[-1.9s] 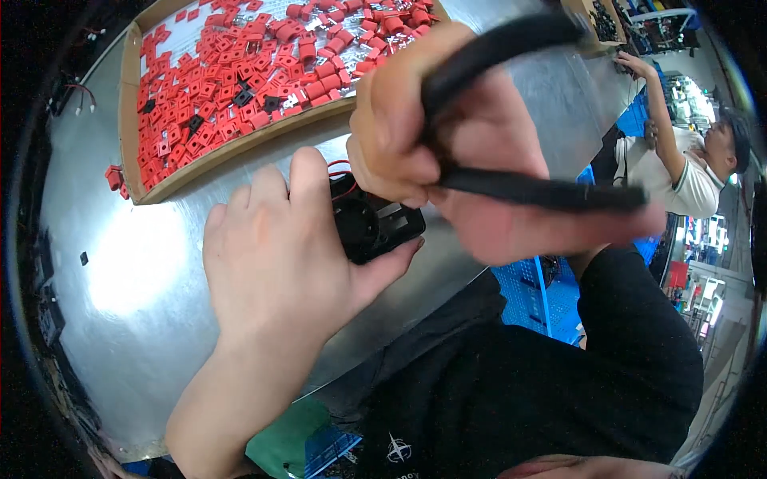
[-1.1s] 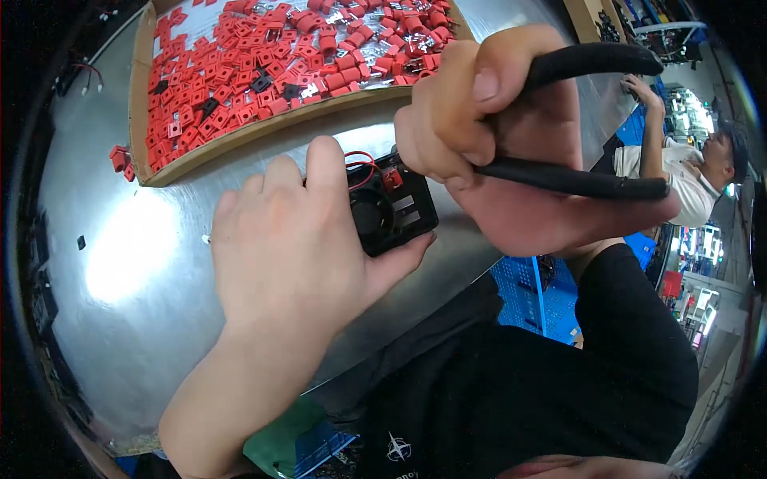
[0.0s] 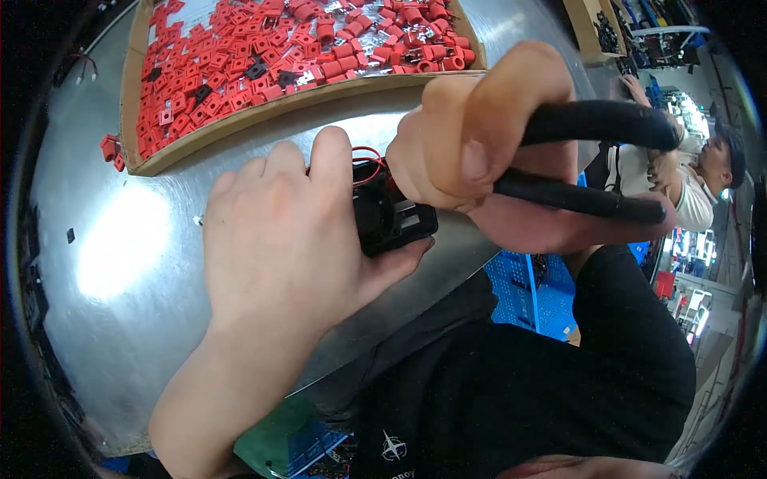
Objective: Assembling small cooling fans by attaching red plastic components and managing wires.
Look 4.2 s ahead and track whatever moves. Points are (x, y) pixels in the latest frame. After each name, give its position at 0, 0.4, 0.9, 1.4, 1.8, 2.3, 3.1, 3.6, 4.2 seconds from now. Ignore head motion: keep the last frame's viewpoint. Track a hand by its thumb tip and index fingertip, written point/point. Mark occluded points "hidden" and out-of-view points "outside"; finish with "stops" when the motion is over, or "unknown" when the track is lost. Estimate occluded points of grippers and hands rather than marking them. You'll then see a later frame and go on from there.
black-handled pliers: (521, 158) (474, 109) (489, 148) (464, 158) (496, 159) (524, 128) (465, 179) (507, 127) (471, 205)
left hand: (384, 240)/(332, 161) (390, 240)/(320, 178) (379, 242)/(345, 177) (376, 243)/(349, 168) (369, 242)/(339, 166) (361, 246)/(341, 165) (360, 247)/(347, 187) (347, 244)/(342, 171) (354, 238)/(350, 161)
right hand: (595, 189)/(463, 133) (665, 169)/(475, 107) (694, 225)/(470, 168) (718, 266)/(415, 204) (664, 47)/(389, 164) (666, 148)/(500, 183) (558, 194)/(368, 180) (631, 102)/(448, 192) (626, 235)/(465, 242)

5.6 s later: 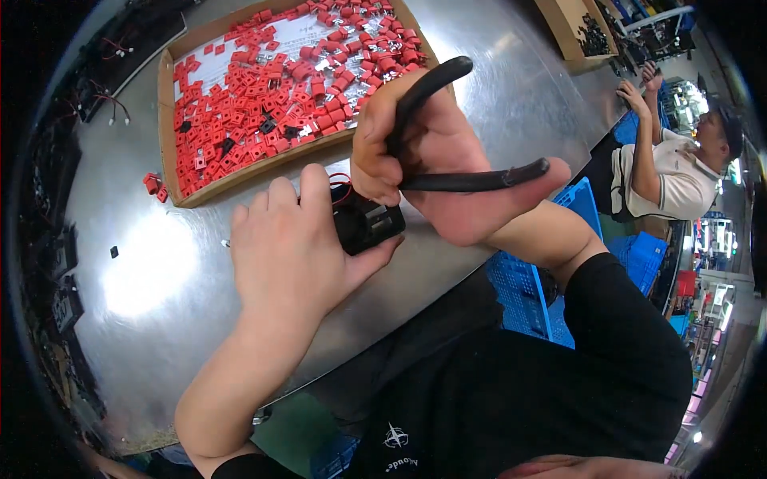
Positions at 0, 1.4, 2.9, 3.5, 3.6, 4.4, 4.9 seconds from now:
black-handled pliers: (410, 158) (417, 145) (431, 59) (444, 61) (465, 56) (435, 164) (428, 203)
black cooling fan assembly with red wires: (350, 223) (337, 216) (370, 248) (365, 218) (365, 213) (368, 209) (382, 213)
left hand: (373, 241)/(317, 198) (363, 233)/(303, 196) (362, 287)/(378, 210) (384, 260)/(324, 221) (379, 259)/(331, 209) (377, 234)/(342, 186) (393, 229)/(351, 195)
right hand: (615, 188)/(349, 130) (587, 185)/(384, 124) (526, 49)/(363, 45) (540, 39)/(361, 3) (558, 55)/outside (617, 196)/(422, 128) (617, 305)/(410, 172)

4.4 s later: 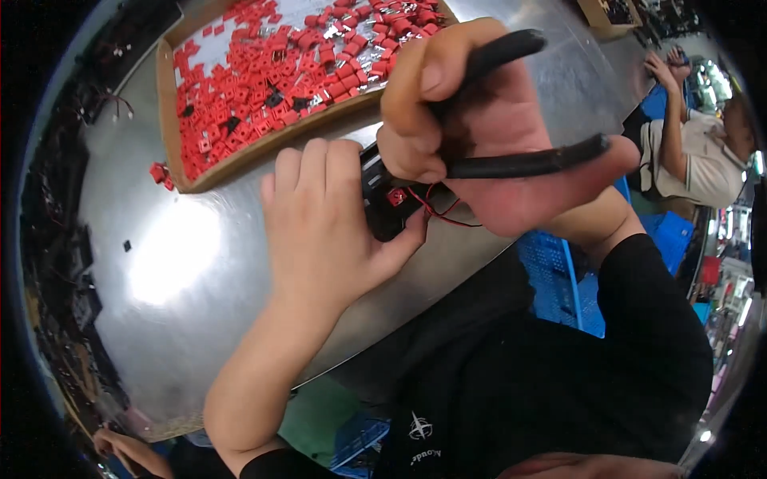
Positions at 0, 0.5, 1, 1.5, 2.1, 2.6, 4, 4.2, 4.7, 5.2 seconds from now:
black-handled pliers: (461, 134) (456, 179) (427, 204) (420, 202) (451, 149) (461, 163) (512, 128) (480, 232) (466, 175) (418, 226)
black cooling fan assembly with red wires: (389, 186) (405, 190) (402, 185) (415, 188) (413, 171) (417, 176) (427, 176) (406, 210) (403, 197) (411, 209)
left hand: (401, 213)/(360, 162) (418, 206)/(370, 171) (413, 201)/(380, 174) (416, 196)/(387, 177) (421, 193)/(364, 166) (426, 199)/(371, 167) (414, 216)/(398, 163) (408, 221)/(405, 145) (408, 214)/(383, 148) (416, 214)/(383, 156)
right hand: (658, 174)/(445, 91) (662, 301)/(434, 142) (657, 322)/(400, 146) (476, 102)/(357, 107) (694, 171)/(415, 130) (673, 220)/(451, 176) (551, 99)/(515, 195) (508, 333)/(474, 278) (691, 180)/(418, 164) (695, 235)/(384, 225)

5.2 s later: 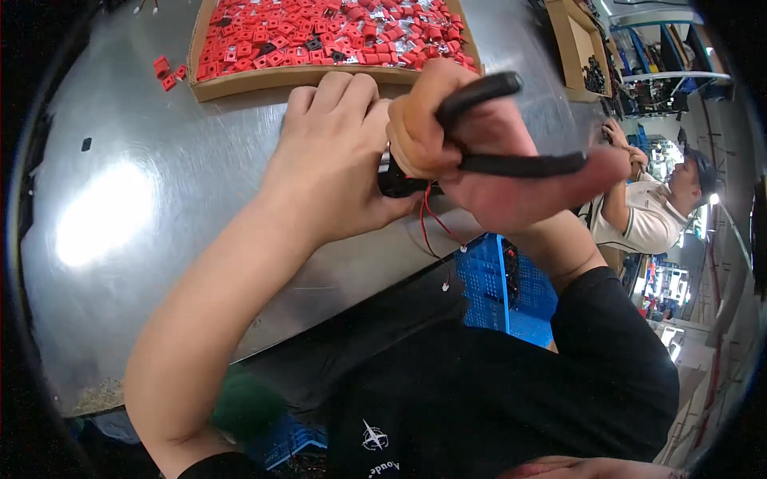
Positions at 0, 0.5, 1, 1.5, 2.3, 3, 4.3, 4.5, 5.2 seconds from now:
black-handled pliers: (465, 144) (528, 119) (541, 149) (522, 147) (526, 134) (493, 110) (522, 119) (517, 111) (581, 104)
black cooling fan assembly with red wires: (401, 177) (436, 182) (446, 198) (439, 203) (423, 206) (411, 154) (396, 157) (384, 159) (421, 153)
left hand: (401, 186)/(394, 121) (406, 201)/(404, 139) (412, 212)/(411, 154) (405, 222)/(403, 163) (417, 229)/(416, 152) (399, 182)/(386, 114) (397, 182)/(368, 132) (392, 181)/(366, 130) (395, 189)/(367, 136)
right hand: (653, 172)/(429, 142) (602, 95)/(512, 146) (570, 154)/(528, 201) (512, 206)/(517, 217) (566, 150)/(512, 186) (641, 132)/(482, 74) (646, 204)/(465, 96) (652, 190)/(441, 103) (640, 196)/(559, 77)

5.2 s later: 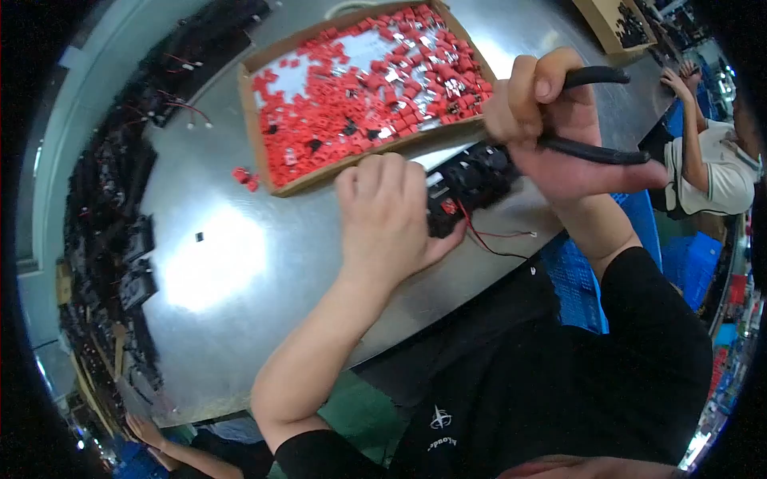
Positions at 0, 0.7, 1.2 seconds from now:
black-handled pliers: (554, 120) (663, 207) (636, 215)
black cooling fan assembly with red wires: (461, 186) (641, 208) hidden
left hand: (449, 219)/(411, 186) (461, 239)/(475, 199) (454, 226)/(460, 212)
right hand: (647, 193)/(525, 100) (647, 209)/(654, 206) (623, 218)/(633, 183)

